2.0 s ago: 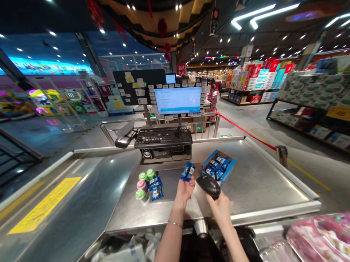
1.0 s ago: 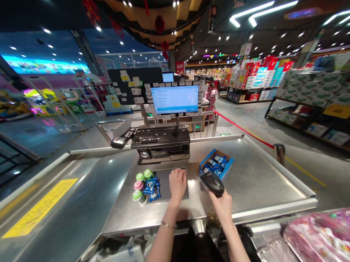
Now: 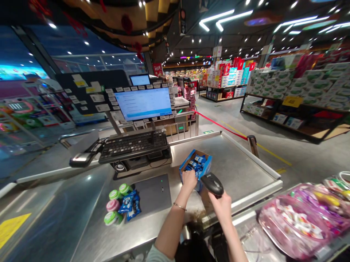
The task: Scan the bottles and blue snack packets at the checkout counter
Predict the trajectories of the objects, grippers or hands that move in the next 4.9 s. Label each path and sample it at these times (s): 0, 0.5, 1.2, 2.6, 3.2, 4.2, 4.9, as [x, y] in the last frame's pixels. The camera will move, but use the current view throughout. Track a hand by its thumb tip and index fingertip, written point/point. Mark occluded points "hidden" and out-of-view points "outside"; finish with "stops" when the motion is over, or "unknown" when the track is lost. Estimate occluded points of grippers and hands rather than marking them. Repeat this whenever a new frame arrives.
black handheld barcode scanner: [212, 185] [206, 187] [192, 193] [219, 184] [219, 185] [183, 194] [170, 204]
blue snack packet: [191, 167] [187, 169] [177, 174] [123, 202] [123, 202] [123, 202] hidden
blue snack packet: hidden hidden hidden [195, 162] [199, 162] [165, 182] [115, 203]
left hand: [196, 176]/[195, 175] [189, 175]/[185, 163] [179, 180]/[173, 168] [196, 167]/[192, 162] [199, 167]/[195, 159] [168, 187]/[164, 179] [116, 205]/[116, 197]
right hand: [209, 189]/[212, 187] [205, 193]/[207, 188] [192, 199]/[193, 194] [215, 189]/[217, 186] [216, 189]/[217, 186] [183, 202]/[184, 197] [169, 211]/[172, 207]

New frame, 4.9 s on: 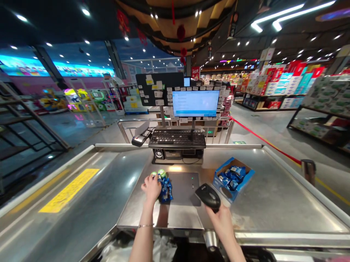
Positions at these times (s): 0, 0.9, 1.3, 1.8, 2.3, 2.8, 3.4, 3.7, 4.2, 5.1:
black handheld barcode scanner: [208, 197] [259, 195] [262, 195] [230, 194] [212, 195] [212, 192] [243, 196] [246, 197] [237, 197] [221, 197]
blue snack packet: hidden [236, 166] [237, 168] [212, 175] [187, 177] [173, 179] stops
blue snack packet: hidden hidden hidden hidden hidden hidden hidden [226, 173] [228, 170] [204, 179]
left hand: [158, 181]/[158, 175] [239, 169]/[231, 162] [236, 174]/[235, 161] [210, 180]/[208, 167] [184, 181]/[184, 171] [185, 177]/[189, 169] [224, 172]/[225, 170] [224, 176]/[224, 175] [229, 179]/[226, 166] [205, 184]/[201, 172]
right hand: [209, 204]/[209, 201] [256, 198]/[256, 198] [258, 197]/[258, 197] [230, 199]/[230, 198] [212, 200]/[213, 196] [211, 198]/[212, 196] [241, 197]/[241, 196] [242, 200]/[243, 201] unknown

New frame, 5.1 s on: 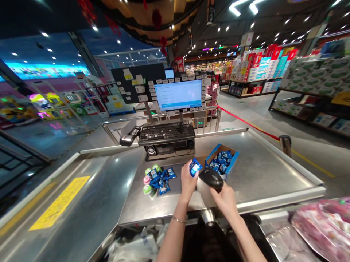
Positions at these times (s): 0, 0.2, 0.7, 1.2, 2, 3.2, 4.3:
black handheld barcode scanner: [211, 180] [211, 179] [208, 180] [236, 174] [244, 173] [213, 182] [236, 172]
blue snack packet: [195, 167] [194, 168] [162, 173] hidden hidden hidden hidden
blue snack packet: hidden hidden hidden [220, 156] [219, 155] [184, 169] hidden
left hand: [196, 171]/[192, 161] [195, 172]/[191, 162] [171, 172]/[165, 167] [220, 160]/[219, 159] [220, 155]/[216, 151] [185, 172]/[181, 164] [216, 159]/[218, 155]
right hand: [212, 185]/[212, 181] [211, 185]/[212, 180] [210, 185]/[210, 183] [234, 177]/[235, 176] [243, 177]/[241, 176] [214, 189]/[214, 183] [235, 177]/[235, 175]

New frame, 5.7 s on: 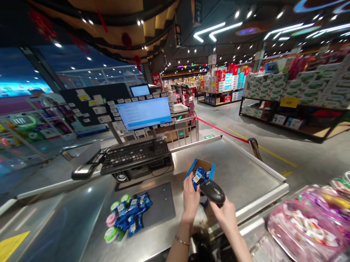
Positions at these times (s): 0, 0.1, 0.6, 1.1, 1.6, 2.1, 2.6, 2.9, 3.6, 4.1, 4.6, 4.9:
black handheld barcode scanner: [212, 192] [208, 194] [194, 205] [181, 214] [198, 200] [225, 188] [223, 191] [203, 199] [188, 206] [182, 211] [223, 191] [225, 189]
blue snack packet: [198, 177] [192, 181] [178, 188] [151, 221] [147, 222] stops
blue snack packet: hidden hidden hidden hidden hidden [203, 172] [196, 173] [180, 185] [166, 196] [138, 224] hidden hidden
left hand: [196, 185]/[192, 173] [191, 188]/[186, 176] [177, 196]/[170, 185] [152, 221]/[145, 216] [179, 203]/[180, 199] [205, 172]/[201, 167] [196, 179]/[191, 169] [182, 193]/[176, 182] [167, 203]/[162, 194] [149, 219]/[138, 220] [205, 180]/[205, 175] [210, 176]/[206, 173]
right hand: [212, 198]/[213, 195] [209, 201]/[210, 196] [195, 214]/[194, 205] [182, 222]/[184, 211] [196, 206]/[200, 202] [222, 194]/[224, 192] [221, 198]/[223, 193] [203, 209]/[204, 201] [187, 215]/[190, 206] [181, 219]/[185, 211] [219, 197]/[222, 194] [222, 194]/[224, 192]

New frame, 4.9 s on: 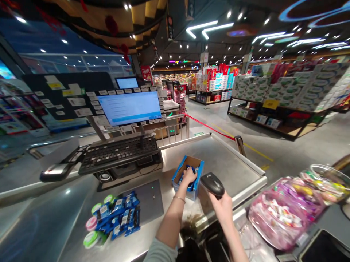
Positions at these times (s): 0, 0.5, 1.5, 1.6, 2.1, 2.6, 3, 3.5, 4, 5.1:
black handheld barcode scanner: [212, 186] [217, 186] [185, 206] [184, 207] [169, 214] [173, 208] [205, 190] [212, 185] [215, 185] [166, 212]
blue snack packet: [194, 171] [195, 171] [166, 189] [165, 190] [123, 217] hidden hidden hidden hidden hidden
blue snack packet: hidden hidden hidden hidden hidden hidden hidden [194, 174] [193, 171] [145, 203]
left hand: [198, 173]/[195, 170] [200, 173]/[196, 168] [170, 194]/[163, 183] [168, 196]/[160, 185] [129, 221]/[118, 217] [140, 214]/[137, 205] [187, 183]/[191, 176] [195, 179]/[196, 173] [193, 174]/[194, 170] [139, 206]/[145, 199]
right hand: [209, 190]/[211, 188] [215, 192]/[216, 188] [185, 216]/[187, 206] [183, 218]/[185, 207] [168, 223]/[172, 214] [171, 216]/[175, 208] [202, 196]/[205, 192] [209, 190]/[211, 188] [212, 191]/[214, 188] [167, 222]/[170, 211]

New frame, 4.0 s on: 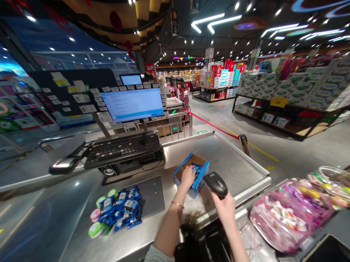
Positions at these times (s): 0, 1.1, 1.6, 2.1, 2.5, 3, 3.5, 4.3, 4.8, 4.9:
black handheld barcode scanner: [216, 185] [166, 210] [174, 202] [206, 187] [214, 184] [204, 188] [180, 200] [169, 208] [174, 202] [178, 200]
blue snack packet: [194, 170] [146, 199] [155, 212] [149, 212] stops
blue snack packet: hidden hidden hidden hidden [189, 175] [180, 178] [161, 188] [134, 218] hidden hidden
left hand: [194, 172]/[195, 168] [141, 203]/[147, 195] [153, 208]/[152, 208] [180, 179]/[183, 173] [189, 177]/[189, 177] [178, 178]/[178, 174] [154, 189]/[156, 184] [144, 217]/[144, 213] [147, 216]/[147, 208] [151, 210]/[150, 203]
right hand: [213, 191]/[215, 188] [167, 219]/[170, 208] [173, 209]/[176, 203] [201, 192]/[205, 189] [210, 189]/[214, 187] [201, 196]/[203, 191] [182, 207]/[182, 200] [170, 214]/[174, 205] [175, 209]/[178, 203] [179, 206]/[182, 200]

